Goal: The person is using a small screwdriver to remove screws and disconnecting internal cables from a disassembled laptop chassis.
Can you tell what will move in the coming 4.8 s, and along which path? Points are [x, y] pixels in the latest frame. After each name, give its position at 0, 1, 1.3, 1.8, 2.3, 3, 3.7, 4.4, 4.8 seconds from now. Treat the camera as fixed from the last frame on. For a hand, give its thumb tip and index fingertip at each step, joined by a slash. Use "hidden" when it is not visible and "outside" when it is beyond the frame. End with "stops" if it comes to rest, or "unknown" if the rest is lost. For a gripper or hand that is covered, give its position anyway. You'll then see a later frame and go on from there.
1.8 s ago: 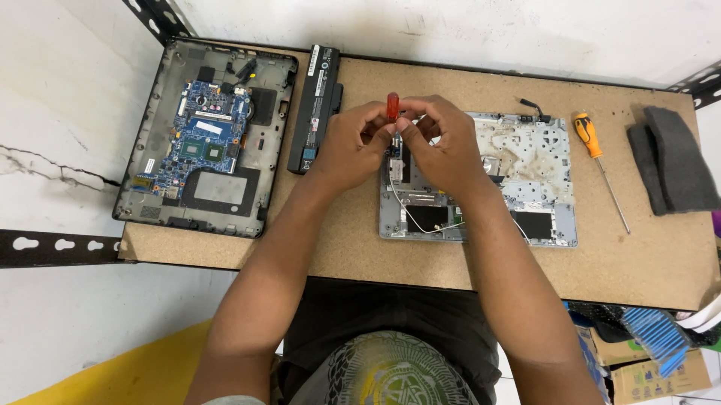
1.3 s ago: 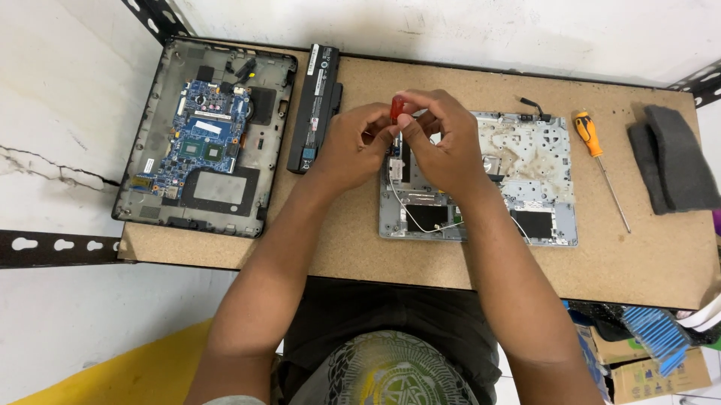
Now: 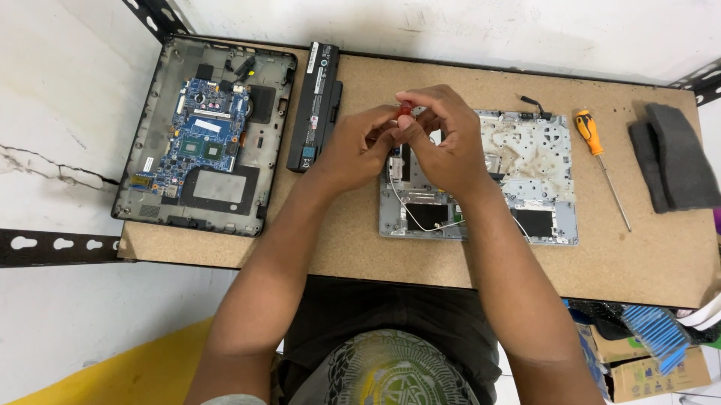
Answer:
small red-handled screwdriver: [403, 115] [403, 116] [403, 123] [399, 127] [401, 125] [403, 126] [407, 126] [404, 129] [402, 131]
left hand: [399, 126]/[420, 115] [400, 125]/[415, 117] [393, 132]/[411, 131] [356, 103]/[370, 106] [372, 109]/[384, 105] [366, 111]/[383, 105] [368, 112]/[384, 108] [369, 121]/[381, 116] [381, 150]/[386, 140]
right hand: [402, 114]/[398, 94] [401, 115]/[398, 89] [408, 109]/[397, 97] [387, 120]/[392, 107] [412, 106]/[409, 101] [399, 108]/[421, 100] [411, 101]/[423, 99] [407, 107]/[418, 103] [408, 110]/[415, 103]

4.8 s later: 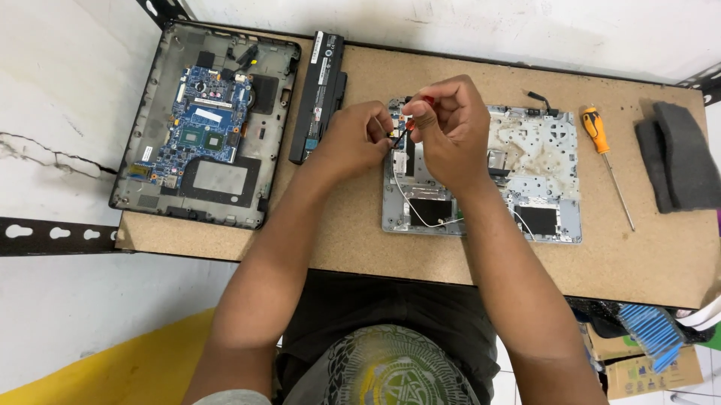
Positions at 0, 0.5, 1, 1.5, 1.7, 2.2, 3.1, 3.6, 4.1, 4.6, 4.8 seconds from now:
left hand: [387, 143]/[392, 133] [385, 143]/[389, 139] [386, 143]/[389, 142] [388, 144]/[387, 144] [386, 141]/[397, 138] [403, 142]/[391, 149] [408, 121]/[404, 100] [415, 101]/[412, 105] [414, 97]/[410, 103] [423, 101]/[420, 107] [422, 105]/[421, 108]
right hand: [418, 102]/[425, 95] [422, 101]/[423, 94] [415, 104]/[412, 95] [411, 108]/[408, 97] [406, 108]/[405, 103] [400, 112]/[402, 100] [397, 111]/[409, 103] [396, 113]/[404, 113] [394, 117]/[395, 120] [403, 119]/[396, 104] [400, 122]/[395, 112]

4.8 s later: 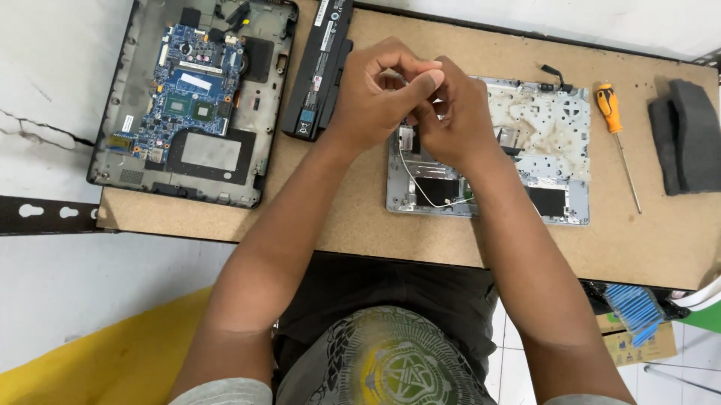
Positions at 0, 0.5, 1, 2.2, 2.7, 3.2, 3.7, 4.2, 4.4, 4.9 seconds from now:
left hand: [438, 73]/[436, 77] [436, 75]/[436, 75] [437, 76]/[441, 73] [440, 70]/[441, 63] [440, 71]/[428, 87] [441, 68]/[434, 86] [433, 66]/[426, 83] [435, 68]/[415, 82] [435, 68]/[414, 81] [433, 67]/[412, 72]
right hand: [411, 93]/[407, 81] [410, 102]/[406, 80] [407, 99]/[404, 73] [407, 102]/[403, 78] [410, 98]/[414, 90] [407, 96]/[423, 99] [397, 94]/[423, 102] [399, 101]/[412, 95] [406, 98]/[401, 97] [404, 99]/[400, 91]

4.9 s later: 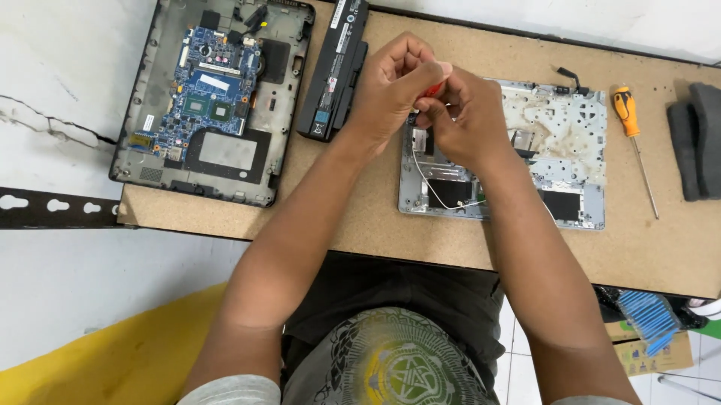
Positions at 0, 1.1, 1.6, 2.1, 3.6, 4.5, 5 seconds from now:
small red-handled screwdriver: [433, 92] [438, 95] [438, 91] [442, 91] [567, 84] [688, 106] [670, 141]
orange-handled screwdriver: [634, 141] [634, 141] [634, 141] [634, 141] [634, 141] [634, 141] [665, 71]
left hand: [450, 68]/[428, 73] [453, 65]/[428, 75] [453, 65]/[427, 74] [457, 64]/[430, 75] [432, 83]/[422, 94] [434, 90]/[427, 96] [421, 87]/[417, 89]
right hand: [419, 100]/[415, 92] [424, 99]/[423, 97] [422, 99]/[423, 99] [421, 97]/[433, 102] [542, 83]/[539, 92] [661, 78]/[688, 85] [631, 81]/[643, 72]

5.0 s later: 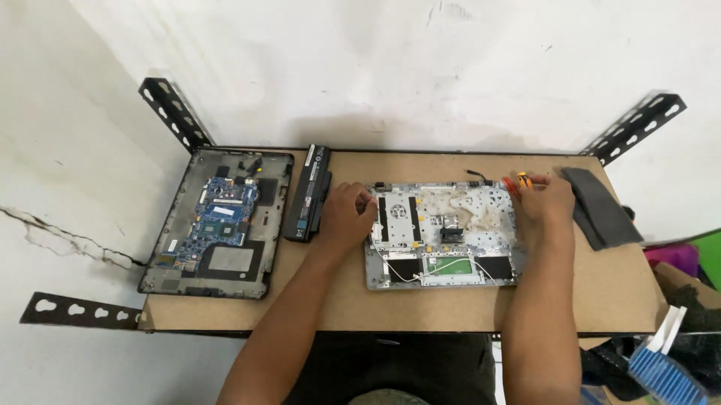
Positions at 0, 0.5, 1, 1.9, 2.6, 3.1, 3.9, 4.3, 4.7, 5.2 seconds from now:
orange-handled screwdriver: [526, 182] [410, 195] [393, 194] [392, 197] [382, 201] [378, 211] [378, 207] [380, 210] [375, 208] [368, 206]
left hand: [371, 201]/[368, 202] [363, 202]/[371, 197] [366, 202]/[372, 199] [373, 217]/[377, 214] [380, 221]/[378, 214] [376, 224]/[372, 224] [381, 211]/[376, 213] [378, 211]/[373, 219] stops
right hand: [523, 188]/[530, 182] [422, 174]/[434, 153] [401, 175]/[409, 154] [402, 177]/[408, 154] [391, 180]/[391, 156] [385, 175]/[370, 161] [383, 176]/[373, 166] [384, 175]/[377, 164] [366, 172]/[366, 158] [362, 173]/[367, 157]

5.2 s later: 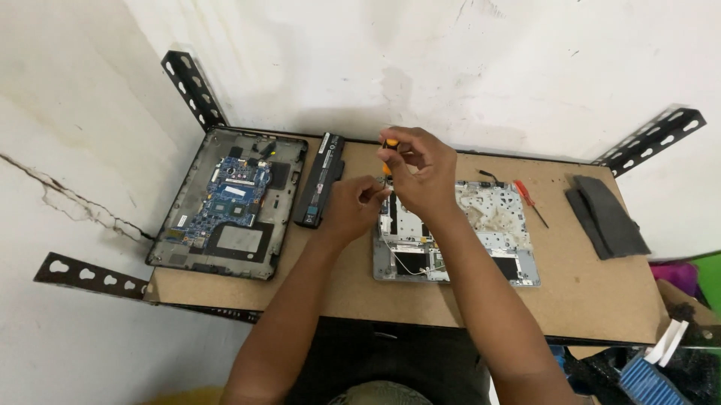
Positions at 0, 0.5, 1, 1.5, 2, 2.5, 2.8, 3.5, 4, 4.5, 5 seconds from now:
orange-handled screwdriver: [385, 177] [388, 175] [397, 169] [389, 176] [384, 171] [386, 175] [388, 173] hidden hidden hidden [391, 154]
left hand: [387, 188]/[381, 199] [388, 188]/[382, 199] [395, 189]/[387, 189] [388, 187]/[385, 190] [390, 185]/[385, 191] [386, 189]/[382, 191] [397, 180]/[389, 181] [400, 160]/[403, 160] [399, 161]/[398, 165] [395, 158]/[410, 152] [395, 155]/[401, 146]
right hand: [377, 148]/[383, 131] [392, 145]/[388, 130] [388, 141]/[405, 136] [387, 148]/[385, 134] [377, 146]/[387, 125] [383, 145]/[374, 142] [383, 146]/[382, 138] [391, 141]/[385, 134] [387, 140]/[383, 135] [399, 142]/[389, 132] [406, 149]/[387, 127]

